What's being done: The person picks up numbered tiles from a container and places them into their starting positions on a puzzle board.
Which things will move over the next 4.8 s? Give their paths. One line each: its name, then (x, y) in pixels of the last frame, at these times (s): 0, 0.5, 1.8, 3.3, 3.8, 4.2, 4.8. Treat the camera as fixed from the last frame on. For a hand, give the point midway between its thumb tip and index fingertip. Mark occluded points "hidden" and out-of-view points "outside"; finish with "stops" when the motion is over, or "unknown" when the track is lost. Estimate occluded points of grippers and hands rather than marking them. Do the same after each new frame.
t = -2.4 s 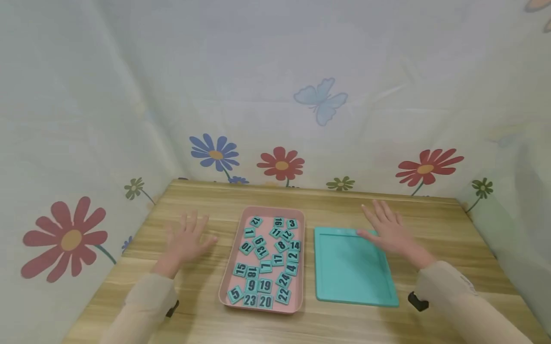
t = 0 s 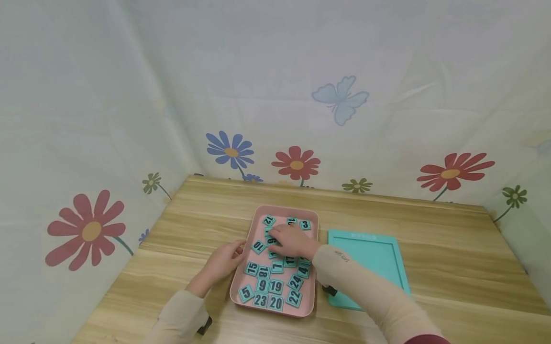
teal number 1 tile: (268, 234) (275, 231) (277, 232) (340, 232) (342, 244) (340, 243) hidden
right hand: (263, 238) (270, 229) (272, 230) (332, 230) (336, 241) (333, 241) (317, 237)

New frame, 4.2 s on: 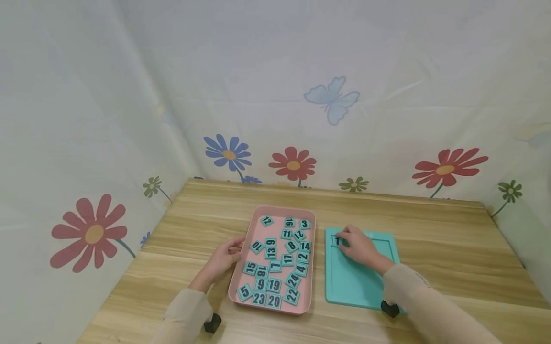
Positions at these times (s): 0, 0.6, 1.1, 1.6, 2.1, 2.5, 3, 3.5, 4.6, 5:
teal number 2 tile: (303, 257) (303, 257) (303, 257) (301, 257) (299, 254) (297, 250) (298, 250) (300, 240) (351, 241) (348, 241)
right hand: (330, 240) (313, 235) (293, 247) (292, 255) (290, 254) (286, 251) (289, 251) (292, 239) (341, 239) (339, 239)

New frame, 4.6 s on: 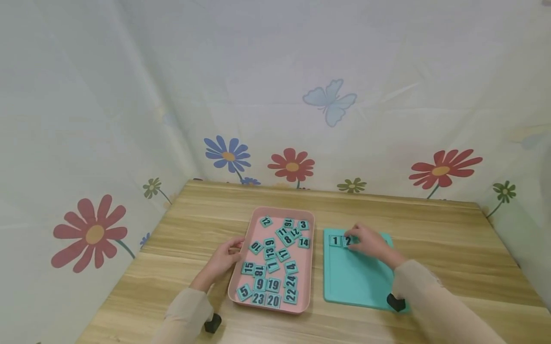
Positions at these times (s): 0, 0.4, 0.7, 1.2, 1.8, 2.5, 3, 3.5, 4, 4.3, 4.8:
teal number 3 tile: (304, 225) (304, 225) (304, 225) (304, 225) (303, 225) (304, 227) (304, 229) (313, 221) (342, 223) (355, 229) (359, 242)
right hand: (339, 239) (337, 240) (335, 237) (317, 220) (297, 223) (295, 227) (295, 228) (304, 220) (333, 222) (345, 228) (350, 240)

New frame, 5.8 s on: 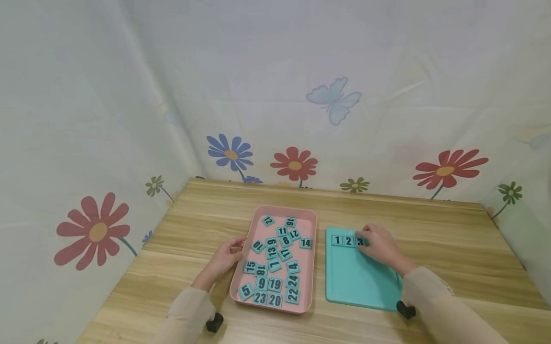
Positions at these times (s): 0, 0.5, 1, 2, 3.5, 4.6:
teal number 4 tile: (294, 267) (294, 267) (294, 267) (292, 267) (310, 246) (370, 236)
right hand: (348, 238) (325, 227) (303, 236) (285, 264) (303, 246) (361, 234)

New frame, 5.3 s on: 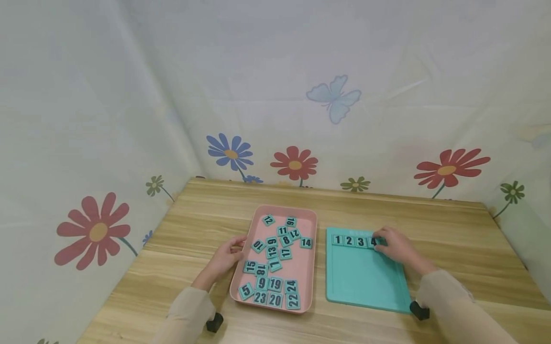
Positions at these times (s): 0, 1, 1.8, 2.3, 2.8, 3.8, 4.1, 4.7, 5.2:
teal number 5 tile: (246, 290) (246, 290) (246, 290) (246, 290) (246, 290) (245, 292) (246, 292) (272, 275) (307, 254)
right hand: (365, 239) (331, 233) (294, 248) (283, 266) (261, 279) (240, 288) (241, 288) (265, 274) (300, 254)

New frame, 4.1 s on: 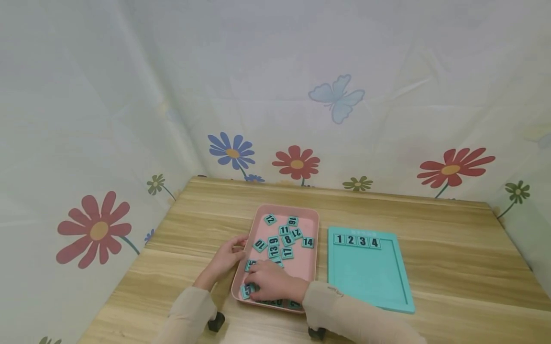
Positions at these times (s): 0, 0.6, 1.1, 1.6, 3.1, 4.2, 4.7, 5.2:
teal number 5 tile: (247, 290) (273, 274) (308, 253) (344, 245) (388, 244) stops
right hand: (242, 287) (266, 273) (302, 253) (336, 244) (378, 243) (320, 236) (285, 241) (268, 243)

